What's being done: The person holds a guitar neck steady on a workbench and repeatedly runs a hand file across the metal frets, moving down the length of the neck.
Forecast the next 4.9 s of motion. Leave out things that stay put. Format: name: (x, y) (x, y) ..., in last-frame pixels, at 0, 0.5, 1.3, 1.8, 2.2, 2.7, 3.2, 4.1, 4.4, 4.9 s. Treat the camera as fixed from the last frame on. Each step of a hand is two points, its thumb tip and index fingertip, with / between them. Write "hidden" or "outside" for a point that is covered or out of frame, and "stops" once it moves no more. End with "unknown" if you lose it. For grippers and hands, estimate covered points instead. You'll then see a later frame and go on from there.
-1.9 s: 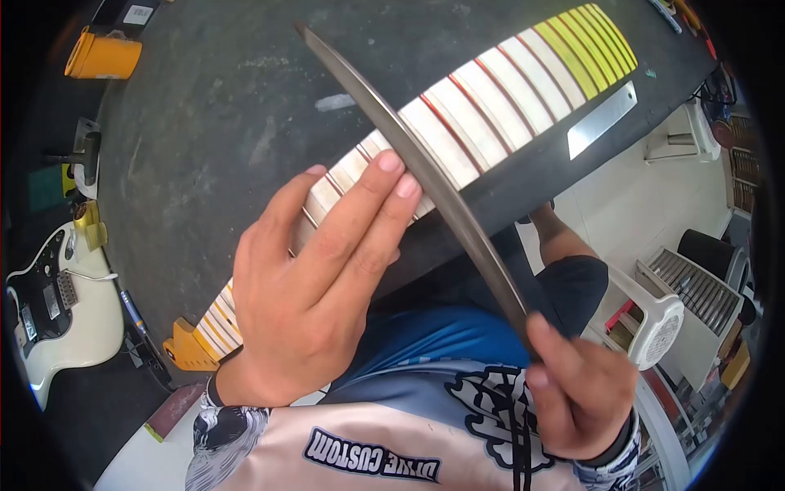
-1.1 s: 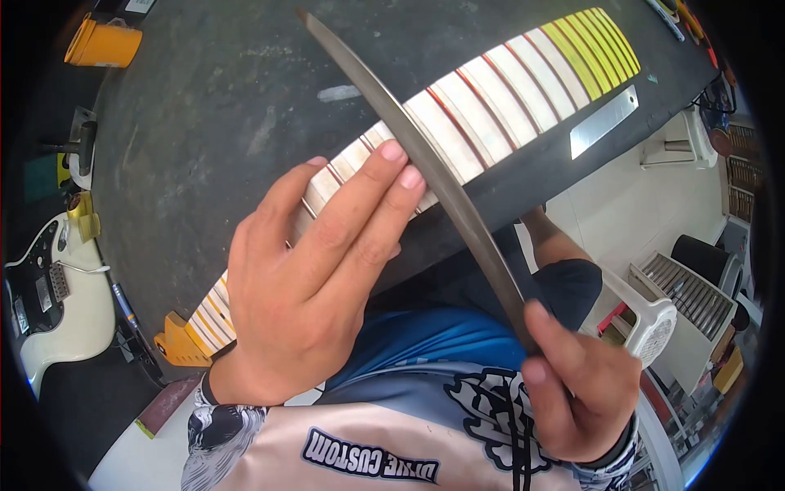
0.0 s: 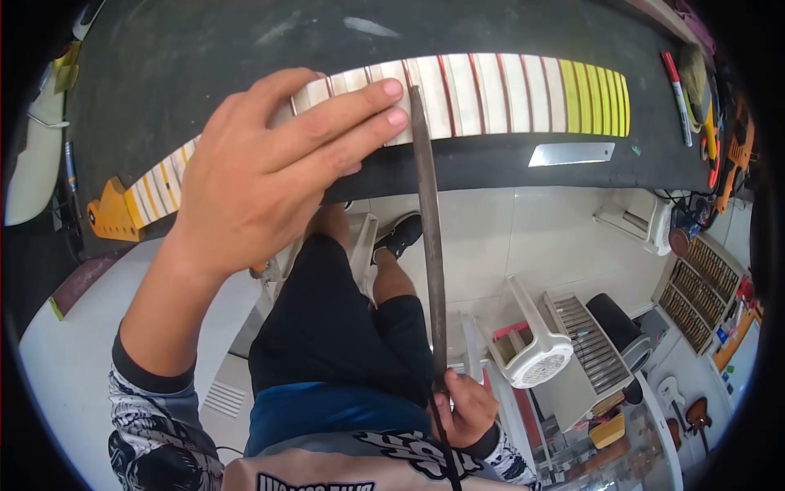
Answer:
long metal hand file: (432, 239) (436, 183) (431, 162) (443, 195) (451, 202) (439, 172) (428, 161) (431, 166) (444, 207) (558, 144)
taped guitar neck: (368, 108) (370, 112) (369, 110) (371, 109) (368, 110) (371, 107) (370, 108) (367, 112) (366, 108) (369, 47)
left hand: (316, 154)/(389, 115) (321, 163)/(377, 118) (318, 157)/(369, 115) (320, 158)/(371, 116) (314, 156)/(370, 114) (320, 156)/(369, 115) (326, 147)/(373, 109) (331, 148)/(390, 113) (319, 147)/(380, 113) (336, 86)/(398, 44)
right hand: (434, 393)/(441, 369) (441, 358)/(449, 315) (429, 322)/(438, 265) (437, 380)/(443, 348) (440, 380)/(449, 350) (433, 336)/(443, 290) (433, 324)/(440, 274) (435, 309)/(446, 259) (435, 374)/(446, 346) (500, 317)/(534, 252)

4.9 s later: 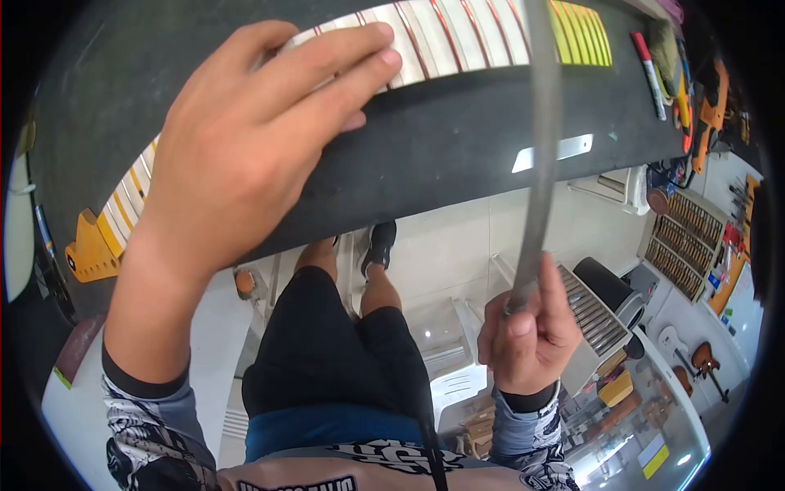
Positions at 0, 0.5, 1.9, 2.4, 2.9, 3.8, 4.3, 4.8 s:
long metal hand file: (546, 141) (491, 151) (457, 143) (454, 193) (482, 89) (459, 195) (455, 155) (452, 179)
taped guitar neck: (350, 61) (395, 49) (408, 50) (412, 49) (410, 49) (411, 49) (409, 48) (404, 47)
left hand: (315, 107)/(383, 58) (392, 104)/(432, 31) (406, 97)/(416, 6) (405, 103)/(416, 8) (412, 98)/(421, 8) (412, 105)/(420, 19) (406, 97)/(415, 12) (406, 99)/(413, 8)
right hand: (509, 315)/(533, 249) (491, 323)/(496, 268) (469, 303)/(483, 250) (463, 360)/(473, 330) (511, 182)/(500, 126) (465, 366)/(479, 340) (469, 317)/(484, 272) (462, 350)/(473, 322)

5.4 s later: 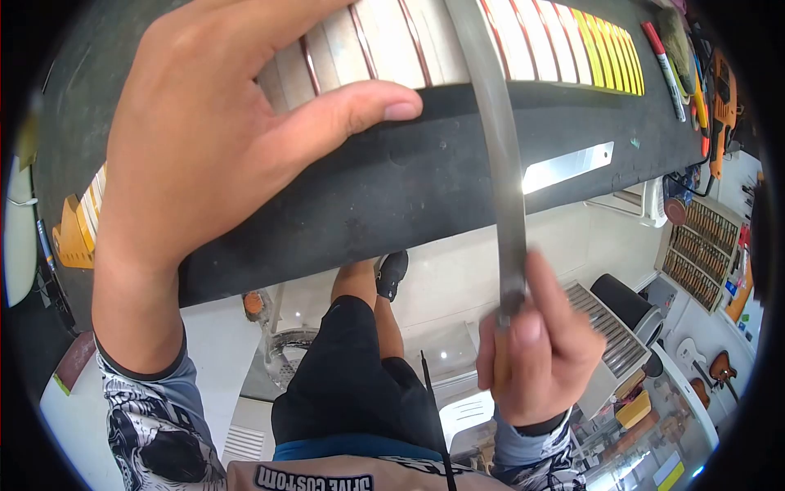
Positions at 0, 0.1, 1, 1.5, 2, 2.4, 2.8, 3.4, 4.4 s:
long metal hand file: (503, 147) (506, 179) (443, 226) (432, 103) (438, 196) (489, 115) (484, 213) (433, 232) (433, 191)
taped guitar neck: (362, 43) (362, 44) (373, 44) (374, 43) (369, 44) (372, 44) (376, 41) (379, 42) (368, 51)
left hand: (365, 103)/outside (371, 107)/(374, 0) (377, 101)/(386, 3) (364, 97)/(378, 3) (370, 102)/(376, 3) (376, 104)/outside (373, 99)/(375, 7) (387, 103)/outside (377, 130)/outside
right hand: (506, 320)/(518, 250) (502, 365)/(515, 311) (459, 414)/(477, 391) (467, 251)/(471, 166) (452, 382)/(467, 346) (521, 241)/(511, 166) (497, 401)/(501, 358) (460, 424)/(477, 400) (474, 401)/(485, 370)

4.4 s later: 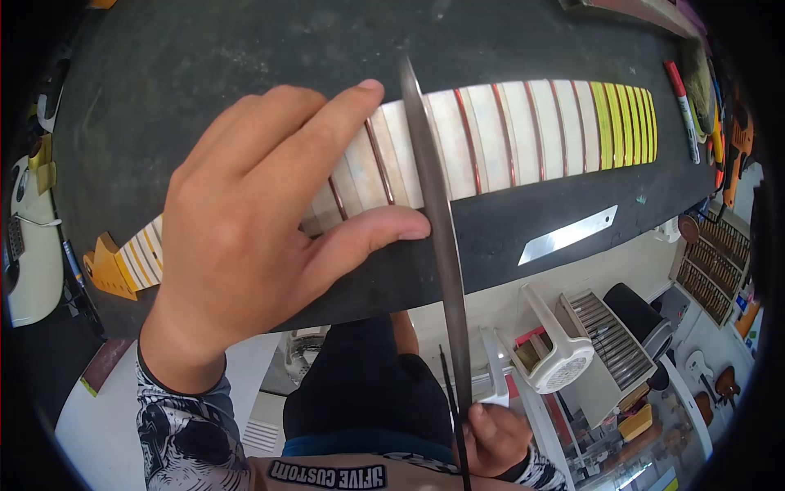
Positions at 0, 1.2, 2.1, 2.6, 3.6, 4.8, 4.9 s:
long metal hand file: (444, 239) (457, 298) (442, 194) (451, 209) (467, 281) (460, 208) (471, 246)
left hand: (389, 230)/(369, 93) (379, 238)/(370, 91) (377, 238)/(364, 94) (378, 241)/(369, 93) (369, 219)/(398, 170) (369, 223)/(395, 160) (370, 225)/(389, 160)
right hand: (466, 420)/(473, 400) (464, 434)/(472, 420) (455, 384)/(465, 338) (462, 405)/(468, 376) (471, 442)/(476, 429) (454, 399)/(465, 369) (462, 423)/(470, 405)

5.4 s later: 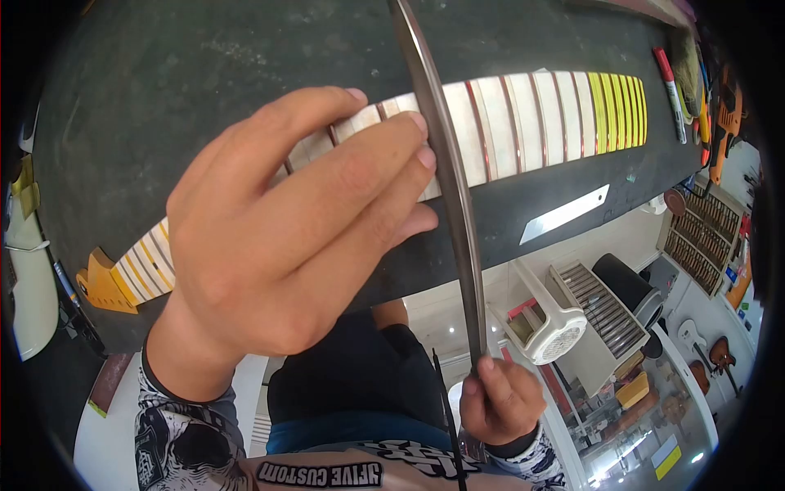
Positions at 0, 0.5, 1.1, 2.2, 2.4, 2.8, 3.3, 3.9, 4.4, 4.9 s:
long metal hand file: (456, 196) (456, 202) (457, 199) (480, 246) (469, 255) (458, 255) (464, 205) (460, 208) (505, 224) (461, 264)
taped guitar neck: (389, 153) (411, 149) (406, 153) (429, 156) (425, 156) (414, 159) (399, 157) (398, 149) (408, 154) (418, 147)
left hand: (377, 213)/(411, 155) (387, 202)/(424, 158) (391, 205)/(423, 160) (380, 203)/(446, 181) (368, 199)/(434, 181) (374, 202)/(443, 187) (382, 210)/(446, 186) (371, 203)/(424, 179) (376, 207)/(425, 177) (380, 201)/(433, 177)
right hand: (468, 379)/(479, 355) (476, 376)/(488, 344) (478, 354)/(484, 315) (484, 401)/(494, 389) (482, 405)/(489, 394) (479, 404)/(483, 393) (478, 326)/(484, 286) (474, 356)/(482, 322) (481, 399)/(501, 375) (475, 418)/(488, 396)

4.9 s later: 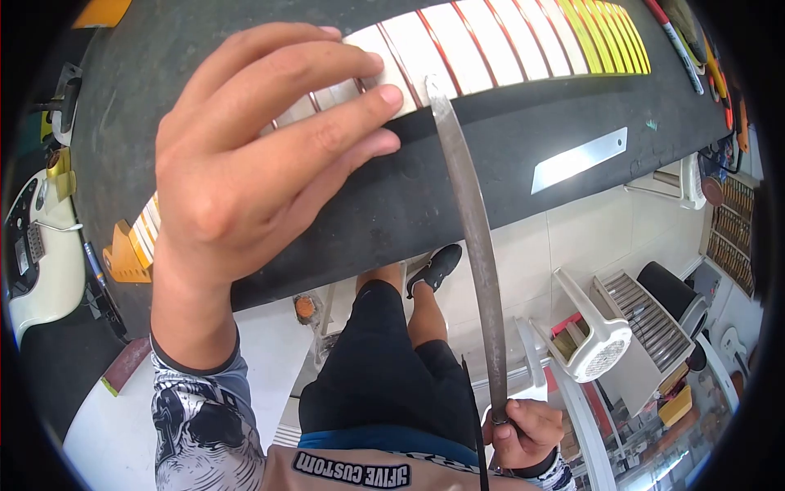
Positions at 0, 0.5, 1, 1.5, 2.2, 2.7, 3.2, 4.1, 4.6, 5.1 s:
long metal hand file: (478, 243) (461, 246) (439, 159) (465, 228) (518, 143) (486, 228) (507, 218) (477, 231) (428, 127) (537, 224)
taped guitar neck: (374, 74) (372, 77) (355, 82) (360, 85) (363, 86) (368, 86) (350, 92) (355, 79) (357, 80) (372, 73)
left hand: (352, 138)/(386, 93) (353, 142)/(403, 103) (346, 150)/(380, 95) (352, 153)/(380, 96) (351, 155)/(376, 99) (348, 143)/(377, 85) (345, 138)/(355, 74) (346, 153)/(391, 110) (344, 157)/(382, 106) (339, 141)/(404, 89)
right hand: (494, 426)/(509, 398) (487, 423)/(493, 401) (488, 378)/(493, 328) (498, 414)/(507, 388) (519, 377)/(537, 330) (496, 418)/(507, 389) (516, 414)/(518, 381) (497, 413)/(505, 391) (470, 296)/(468, 215) (527, 417)/(538, 396)

